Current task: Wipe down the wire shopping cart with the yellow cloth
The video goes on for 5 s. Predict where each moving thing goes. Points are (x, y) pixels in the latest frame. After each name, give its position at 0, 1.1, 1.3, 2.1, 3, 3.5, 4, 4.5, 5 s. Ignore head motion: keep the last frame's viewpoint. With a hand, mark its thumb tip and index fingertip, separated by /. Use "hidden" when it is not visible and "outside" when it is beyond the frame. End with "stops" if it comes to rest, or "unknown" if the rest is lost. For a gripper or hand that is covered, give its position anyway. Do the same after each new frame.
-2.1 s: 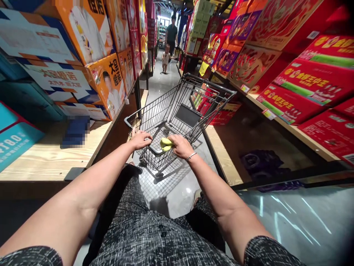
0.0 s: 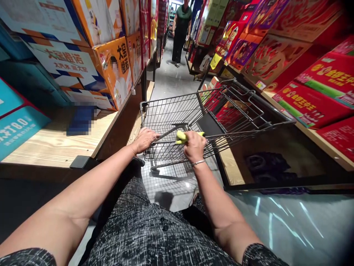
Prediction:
yellow cloth: (183, 137) (170, 145) (156, 158) (179, 148) (212, 135) (165, 132) (229, 141) (184, 152) (189, 149)
left hand: (155, 135)/(160, 138) (154, 133)/(161, 133) (154, 133)/(161, 134) (160, 135)/(162, 128) (157, 129)/(159, 125) (160, 135)/(161, 128) (160, 134)/(162, 123) (170, 139)/(174, 129) (167, 135)/(171, 128)
right hand: (187, 143)/(182, 135) (170, 151)/(166, 149) (158, 162)/(155, 161) (180, 152)/(176, 150) (213, 141)/(211, 133) (171, 136)/(166, 132) (231, 146)/(228, 139) (184, 157)/(180, 153) (194, 153)/(189, 149)

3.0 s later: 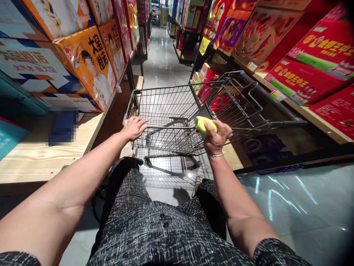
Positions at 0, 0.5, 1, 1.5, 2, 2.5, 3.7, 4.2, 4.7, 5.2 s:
wire shopping cart: (191, 120) (190, 118) (189, 119) (185, 118) (187, 119) (188, 118) (187, 116) (183, 115) (184, 115) (181, 114)
yellow cloth: (205, 125) (156, 128) (222, 129) (180, 146) (184, 142) (186, 144) (192, 147) (221, 139) (228, 132) (227, 131)
left hand: (148, 126)/(149, 121) (152, 132)/(152, 124) (152, 131)/(152, 120) (162, 135)/(166, 123) (159, 131)/(162, 123) (168, 135)/(171, 121) (165, 129)/(167, 122) (160, 126)/(162, 119) (176, 131)/(179, 119) (172, 126)/(174, 118)
right hand: (206, 131)/(203, 123) (163, 131)/(157, 128) (225, 134)/(222, 127) (180, 150)/(176, 147) (189, 146)/(184, 142) (188, 147)/(184, 144) (196, 154)/(191, 148) (225, 145)/(222, 137) (223, 142)/(221, 133) (230, 138)/(228, 129)

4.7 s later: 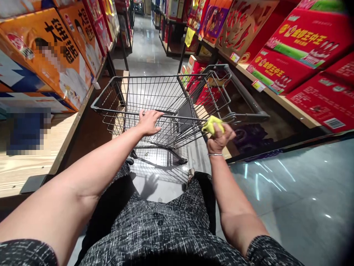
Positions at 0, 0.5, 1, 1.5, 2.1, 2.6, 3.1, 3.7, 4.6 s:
wire shopping cart: (168, 111) (166, 109) (162, 109) (160, 106) (159, 106) (157, 107) (155, 108) (158, 109) (157, 100)
yellow cloth: (213, 125) (211, 124) (209, 111) (192, 117) (209, 113) (222, 109) (208, 114) (216, 120) (208, 100)
left hand: (161, 127)/(164, 115) (157, 123)/(159, 114) (162, 124)/(164, 110) (159, 124)/(162, 110) (184, 128)/(185, 113) (183, 128)/(188, 116) (170, 131)/(175, 119) (165, 127)/(163, 118) (170, 125)/(174, 113)
right hand: (209, 135)/(206, 126) (215, 131)/(212, 122) (214, 119)/(210, 108) (195, 119)/(192, 119) (216, 121)/(206, 114) (228, 115)/(223, 107) (212, 124)/(207, 112) (229, 122)/(216, 111) (208, 107)/(211, 98)

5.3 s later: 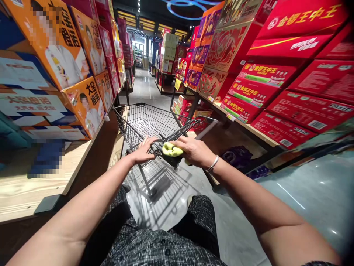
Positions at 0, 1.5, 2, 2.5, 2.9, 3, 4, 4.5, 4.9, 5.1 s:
wire shopping cart: (155, 133) (145, 132) (146, 134) (149, 135) (152, 132) (153, 132) (149, 133) stops
yellow cloth: (172, 149) (195, 123) (169, 138) (164, 144) (208, 125) (208, 124) (182, 134) (204, 130) (195, 133) (187, 136)
left hand: (155, 157)/(158, 141) (149, 151)/(150, 140) (151, 146)/(148, 131) (146, 146)/(143, 129) (141, 145)/(140, 128) (139, 144)/(139, 127) (135, 144)/(141, 128) (133, 140)/(135, 125) (114, 126)/(112, 131) (141, 140)/(140, 130)
right hand: (179, 151)/(171, 143) (192, 126)/(196, 124) (170, 141)/(174, 141) (168, 149)/(161, 146) (211, 127)/(208, 123) (212, 127)/(210, 122) (187, 144)/(181, 134) (210, 133)/(207, 129) (200, 137)/(197, 133) (194, 140)/(190, 135)

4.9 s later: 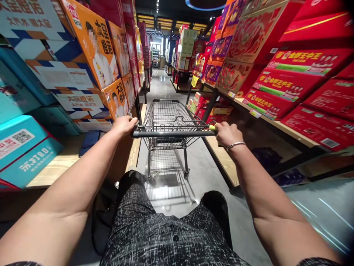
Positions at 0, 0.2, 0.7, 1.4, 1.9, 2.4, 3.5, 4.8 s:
wire shopping cart: (170, 126) (169, 125) (175, 123) (178, 125) (176, 124) (178, 126) (181, 129) (199, 151)
yellow cloth: (212, 128) (204, 130) (197, 134) (197, 127) (196, 133) (191, 151) (197, 131) (197, 144)
left hand: (139, 120)/(136, 124) (162, 131)/(160, 123) (169, 139)/(169, 133) (161, 139)/(162, 134) (152, 133)/(152, 134) (151, 133)/(150, 137) (152, 124)/(154, 120) (157, 141)/(152, 142)
right hand: (218, 131)/(215, 128) (212, 134)/(208, 130) (204, 138)/(197, 135) (199, 128)/(196, 122) (197, 137)/(196, 128) (195, 160)/(195, 150) (198, 133)/(196, 128) (196, 146)/(193, 144)

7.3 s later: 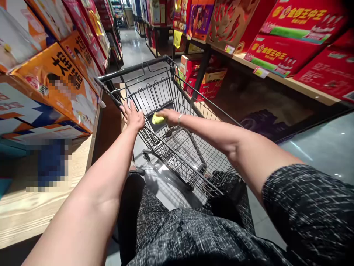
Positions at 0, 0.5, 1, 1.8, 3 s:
wire shopping cart: (178, 137) (174, 135) (172, 132) (174, 129) (176, 131)
yellow cloth: (163, 128) (146, 116) (153, 118) (166, 127) (179, 86)

